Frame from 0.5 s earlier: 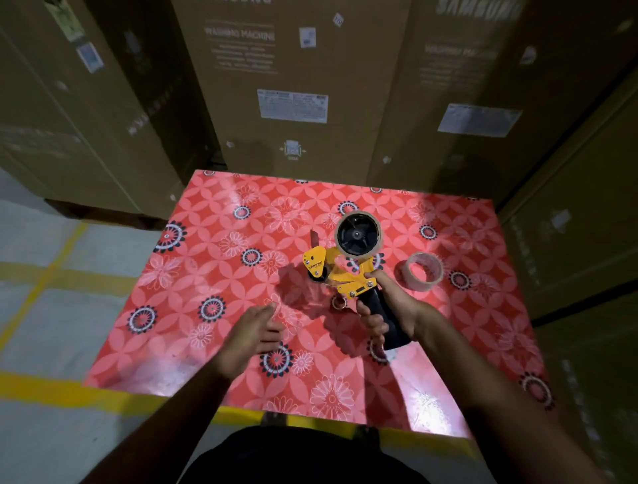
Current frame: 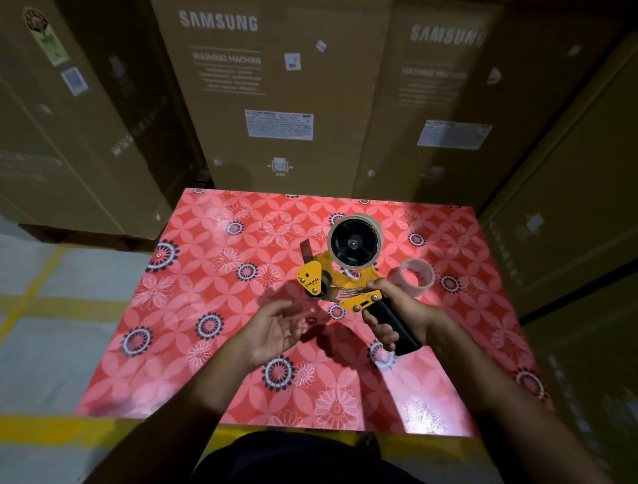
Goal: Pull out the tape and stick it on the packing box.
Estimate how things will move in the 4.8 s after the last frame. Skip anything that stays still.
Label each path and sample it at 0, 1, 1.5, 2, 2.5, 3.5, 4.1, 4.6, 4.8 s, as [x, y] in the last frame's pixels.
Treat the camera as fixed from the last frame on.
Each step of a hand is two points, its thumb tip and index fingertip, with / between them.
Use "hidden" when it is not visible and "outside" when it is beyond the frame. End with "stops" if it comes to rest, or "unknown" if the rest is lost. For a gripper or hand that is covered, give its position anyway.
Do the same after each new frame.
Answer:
yellow and black tape dispenser with tape roll: [350, 273] [271, 275] [248, 281] [244, 295] [261, 292] [319, 295] [325, 300] [306, 309] [305, 310]
left hand: [294, 304]/[306, 312] [206, 309]/[214, 300] [168, 302]/[177, 301] [193, 317]/[184, 292] [203, 326]/[192, 300] [272, 334]/[254, 305] [294, 342]/[278, 312] [216, 322]/[186, 304] [280, 358]/[259, 320]
right hand: [365, 288]/[374, 321] [280, 284]/[300, 307] [263, 286]/[274, 304] [253, 296]/[264, 322] [278, 293]/[290, 315] [333, 301]/[350, 329] [340, 301]/[348, 328] [320, 325]/[336, 284] [323, 330]/[338, 288]

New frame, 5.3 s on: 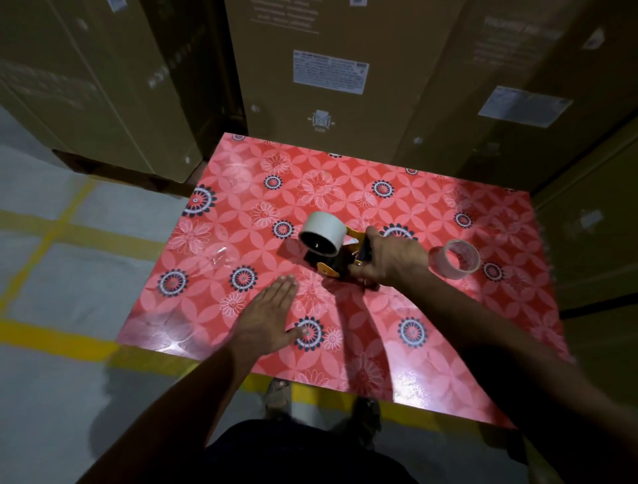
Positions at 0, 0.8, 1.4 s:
yellow and black tape dispenser with tape roll: [334, 250] [360, 262] [405, 240]
right hand: [347, 266]/[375, 240] [375, 276]/[395, 244] [403, 251]/[414, 264]

